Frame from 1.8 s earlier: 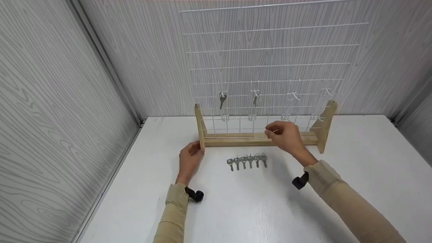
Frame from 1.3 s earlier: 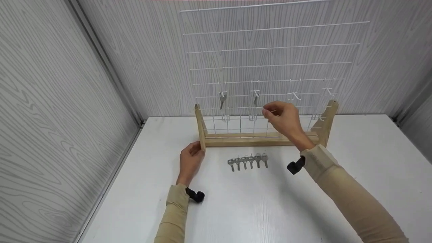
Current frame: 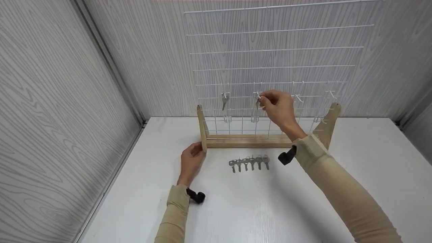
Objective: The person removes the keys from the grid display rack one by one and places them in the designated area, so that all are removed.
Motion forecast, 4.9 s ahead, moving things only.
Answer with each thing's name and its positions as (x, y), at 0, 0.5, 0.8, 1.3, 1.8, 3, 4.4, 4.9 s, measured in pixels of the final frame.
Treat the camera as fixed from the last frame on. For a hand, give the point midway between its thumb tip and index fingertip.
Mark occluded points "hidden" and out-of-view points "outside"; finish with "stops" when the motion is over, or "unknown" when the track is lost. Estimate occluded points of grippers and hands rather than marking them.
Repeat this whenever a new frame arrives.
silver key with ring: (258, 102) (258, 102) (259, 103) (262, 105) (270, 109) (275, 129) (273, 153) (272, 158)
right hand: (256, 95) (258, 94) (258, 95) (261, 96) (269, 100) (275, 119) (272, 144) (271, 149)

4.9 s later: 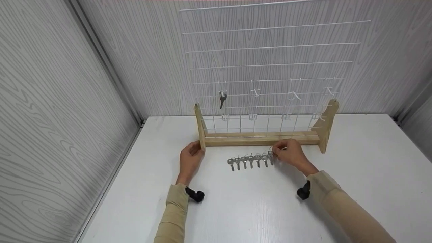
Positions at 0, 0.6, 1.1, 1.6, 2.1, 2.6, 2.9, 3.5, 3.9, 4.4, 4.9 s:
right hand: (270, 146) (269, 148) (269, 150) (269, 149) (271, 143) (264, 134) (258, 127) (243, 112) (234, 103) (223, 95) (221, 91)

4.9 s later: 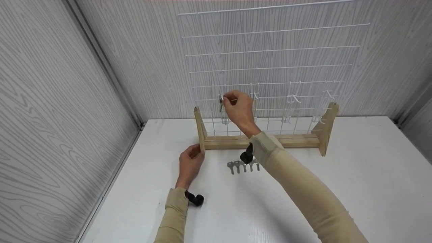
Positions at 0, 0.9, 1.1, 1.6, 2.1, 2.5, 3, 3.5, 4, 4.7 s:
silver key with ring: (221, 104) (222, 106) (223, 107) (225, 108) (231, 111) (236, 114) (252, 121) (265, 127) (272, 132) (277, 135)
right hand: (220, 94) (221, 97) (221, 97) (222, 97) (228, 100) (237, 104) (252, 110) (264, 116) (272, 121) (277, 124)

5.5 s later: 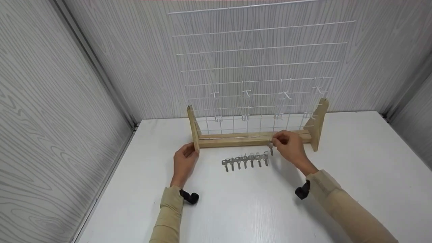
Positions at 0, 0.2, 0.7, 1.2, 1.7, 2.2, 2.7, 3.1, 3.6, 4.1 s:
silver key with ring: (271, 147) (271, 150) (271, 155) (272, 157) stops
left hand: (195, 144) (195, 144) (195, 144) (195, 144) (195, 144) (195, 144) (195, 142) (192, 138) (181, 131) (177, 128)
right hand: (269, 136) (269, 138) (271, 143) (271, 147) (270, 149) (270, 148) (285, 140) (306, 129) (322, 124) (329, 121)

